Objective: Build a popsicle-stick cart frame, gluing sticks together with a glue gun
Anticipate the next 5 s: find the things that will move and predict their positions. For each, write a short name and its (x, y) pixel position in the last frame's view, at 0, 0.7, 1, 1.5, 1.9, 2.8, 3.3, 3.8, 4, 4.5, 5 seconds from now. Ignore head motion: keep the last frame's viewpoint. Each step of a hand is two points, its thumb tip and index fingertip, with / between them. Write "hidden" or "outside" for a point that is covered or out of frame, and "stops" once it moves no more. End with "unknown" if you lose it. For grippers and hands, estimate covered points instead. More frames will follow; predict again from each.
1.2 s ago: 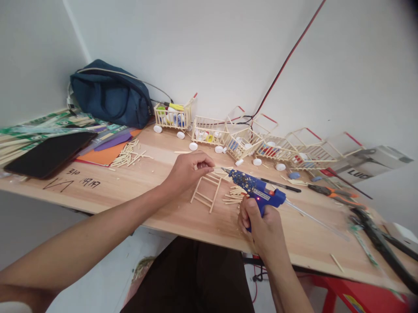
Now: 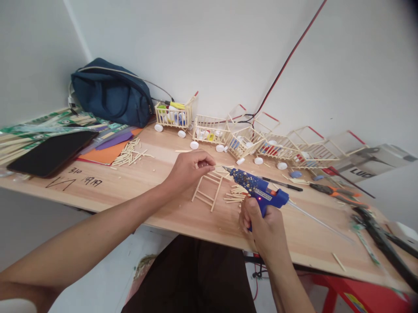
blue hot glue gun: (260, 190) (266, 189) (265, 189) (263, 189) (260, 191) (265, 188) (263, 187) (267, 188) (264, 188) (261, 189) (282, 184)
right hand: (245, 198)/(248, 222) (248, 195)/(252, 219) (249, 194)/(252, 218) (249, 194)/(253, 217) (247, 197)/(242, 214) (250, 194)/(243, 204) (248, 193)/(241, 204) (252, 194)/(243, 204) (249, 193)/(241, 204) (246, 194)/(240, 204) (263, 191)/(261, 189)

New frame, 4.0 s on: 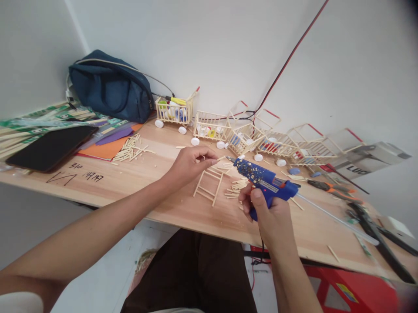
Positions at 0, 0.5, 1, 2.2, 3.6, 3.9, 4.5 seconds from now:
blue hot glue gun: (268, 182) (265, 182) (285, 178) (324, 216) (319, 209) stops
ladder-shaped wooden stick frame: (209, 183) (209, 183) (209, 183) (209, 183) (220, 165) (218, 166) (216, 166)
right hand: (250, 188)/(243, 198) (248, 189)/(241, 199) (264, 186)/(262, 185) (299, 205)/(298, 205) (227, 164)/(228, 169) (226, 164)/(226, 170) (224, 164)/(224, 170)

